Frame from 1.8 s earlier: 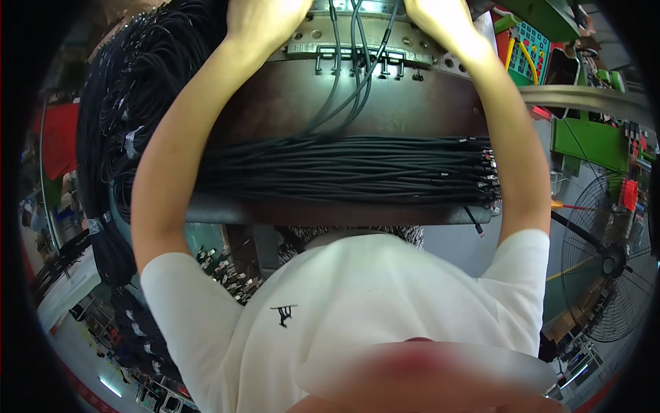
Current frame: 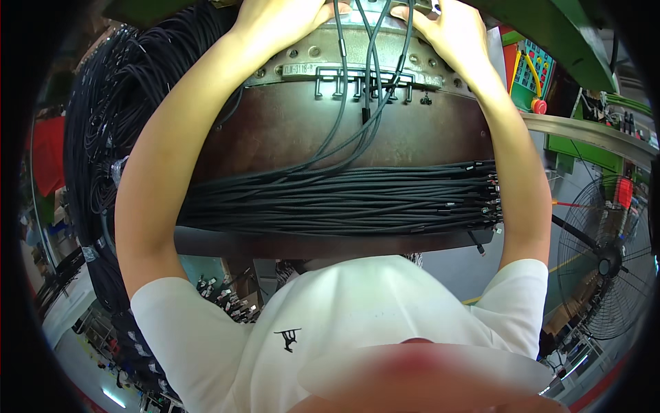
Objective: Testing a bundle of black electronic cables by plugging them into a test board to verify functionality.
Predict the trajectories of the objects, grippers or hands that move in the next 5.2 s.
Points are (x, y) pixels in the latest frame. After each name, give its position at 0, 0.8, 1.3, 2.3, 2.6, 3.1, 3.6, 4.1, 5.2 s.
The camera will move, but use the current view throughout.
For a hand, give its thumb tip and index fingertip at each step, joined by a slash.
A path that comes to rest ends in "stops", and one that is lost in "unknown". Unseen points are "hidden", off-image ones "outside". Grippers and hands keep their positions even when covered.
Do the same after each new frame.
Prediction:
slotted metal fixture bar: (361, 73) (361, 73) (361, 73) (361, 73) (381, 84) (383, 96) (383, 96) (383, 96) (372, 154)
black comb-shaped plastic runner: (364, 80) (364, 80) (364, 80) (364, 80) (369, 67) (521, 163) hidden hidden hidden
bunch of four black cables: (366, 103) (362, 108) (362, 108) (362, 108) (317, 97) (317, 124) (346, 135) stops
bunch of four black cables: hidden hidden hidden hidden hidden hidden (360, 154) (461, 188) (350, 207)
left hand: outside (265, 231)/(259, 218) (261, 226)/(259, 221) (422, 205)/(412, 148) (324, 104)/(308, 75) (283, 201)/(272, 144) (226, 181)/(231, 163) (480, 198)/(456, 202) (353, 198)/(372, 199)
right hand: (413, 8)/(421, 3) (442, 227)/(449, 212) (444, 212)/(447, 203) (386, 95)/(390, 55) (399, 80)/(418, 84) (519, 171)/(527, 154) (450, 230)/(455, 219) (454, 227)/(460, 218) (397, 164)/(400, 157)

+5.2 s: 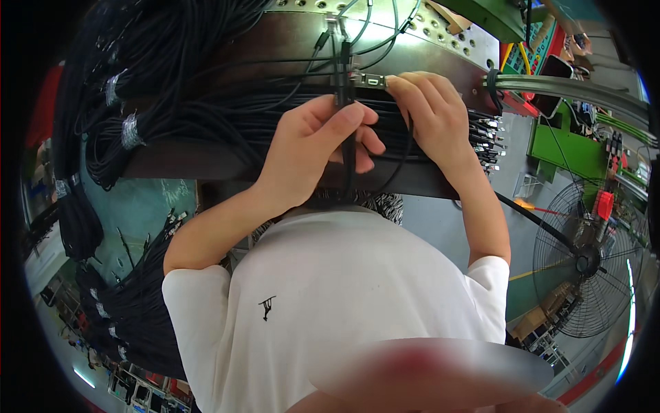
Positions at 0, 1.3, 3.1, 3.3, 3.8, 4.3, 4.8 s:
slotted metal fixture bar: (371, 81) (376, 82) (390, 86) (390, 86) (386, 85) (391, 82) (408, 86)
bunch of four black cables: (346, 119) (310, 132) (389, 137) (390, 132) (396, 129) (405, 122) (405, 127)
left hand: (353, 106)/(368, 117) (280, 97)/(352, 131) (388, 138)/(397, 162) (392, 144)/(399, 166) (400, 143)/(407, 164) (438, 157)/(434, 181) (385, 88)/(390, 84)
right hand: (393, 98)/(397, 86) (397, 88)/(403, 82) (410, 91)/(420, 82) (428, 94)/(434, 83) (423, 96)/(421, 88) (441, 92)/(436, 79) (438, 99)/(437, 93)

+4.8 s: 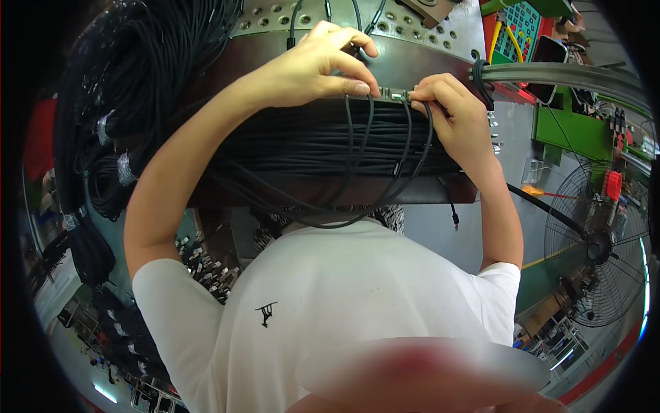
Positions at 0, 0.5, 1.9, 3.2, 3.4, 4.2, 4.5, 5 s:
bunch of four black cables: (345, 15) (345, 15) (348, 60) hidden hidden hidden hidden hidden
bunch of four black cables: (384, 139) (388, 132) (383, 151) (320, 34) (341, 34) (346, 40) (345, 40) (340, 45)
left hand: (363, 98)/(369, 92) (369, 98)/(369, 97) (349, 52)/(356, 75) outside outside outside outside (264, 170)/(279, 127)
right hand: (423, 101)/(420, 95) (424, 102)/(425, 96) outside outside outside outside outside (528, 127)/(530, 106)

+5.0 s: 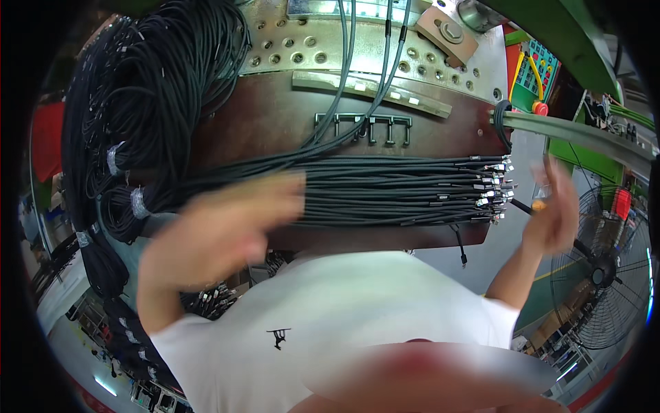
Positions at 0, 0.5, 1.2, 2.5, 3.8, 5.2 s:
slotted metal fixture bar: (373, 89) (373, 89) (373, 89) (373, 89) (363, 165) (381, 166)
bunch of four black cables: hidden hidden hidden hidden (335, 214) (382, 229)
left hand: (278, 229)/(291, 181) (253, 222)/(247, 214) (271, 241)/(267, 225) (450, 208)/(428, 188) (338, 183)/(363, 194) (387, 219)/(396, 238)
right hand: (545, 177)/(550, 155) (441, 217)/(447, 202) (470, 203)/(470, 196) (396, 100)/(408, 69) (378, 169)/(374, 163) (429, 167)/(423, 164)

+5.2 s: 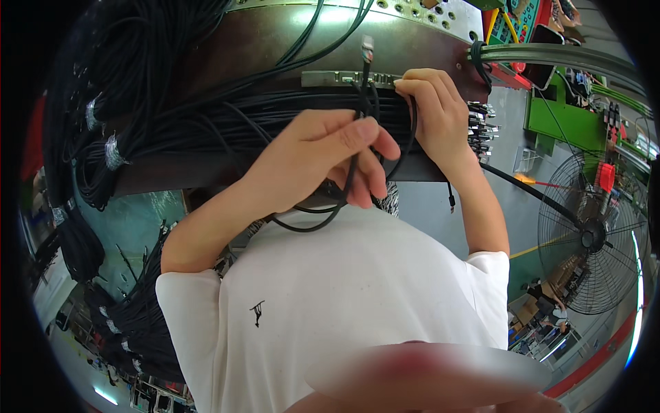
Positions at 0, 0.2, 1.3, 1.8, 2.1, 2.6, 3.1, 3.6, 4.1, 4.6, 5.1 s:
slotted metal fixture bar: hidden hidden hidden hidden hidden outside outside stops
slotted metal fixture bar: (363, 80) (365, 80) (359, 79) (376, 78) (376, 78) (376, 78) (376, 78) (350, 21) hidden hidden hidden
black comb-shaped plastic runner: hidden hidden hidden hidden hidden outside (325, 2) (329, 6) stops
bunch of four black cables: (368, 116) (376, 117) (386, 128) (396, 125) (396, 125) (396, 125) (396, 125) (377, 89) (339, 20) (345, 24) (350, 33)
left hand: (371, 113)/(382, 150) (381, 121)/(389, 164) outside outside outside outside/(232, 11) unknown
right hand: (409, 95)/(404, 87) (411, 96)/(402, 85) (421, 92)/(419, 83) outside outside outside (370, 20)/(375, 9) (389, 34)/(383, 22) outside outside outside

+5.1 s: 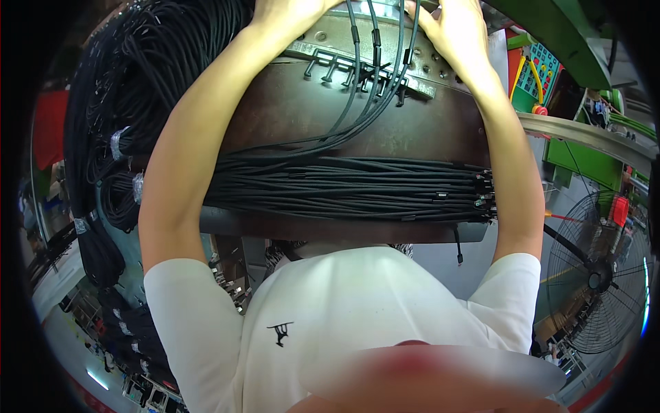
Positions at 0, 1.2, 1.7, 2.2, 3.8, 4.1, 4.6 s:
small bunch of black cables: hidden hidden hidden hidden (397, 130) (402, 138) (461, 158)
left hand: outside (250, 210)/(249, 204) (258, 213)/(256, 208) (415, 218)/(422, 173) (291, 153)/(282, 133) (300, 148)/(291, 136) (498, 168)/(475, 177)
right hand: (412, 5)/outside (436, 213)/(442, 201) (442, 211)/(443, 200) (415, 106)/(428, 71) (472, 212)/(475, 200) (464, 204)/(477, 185) (418, 211)/(427, 199)

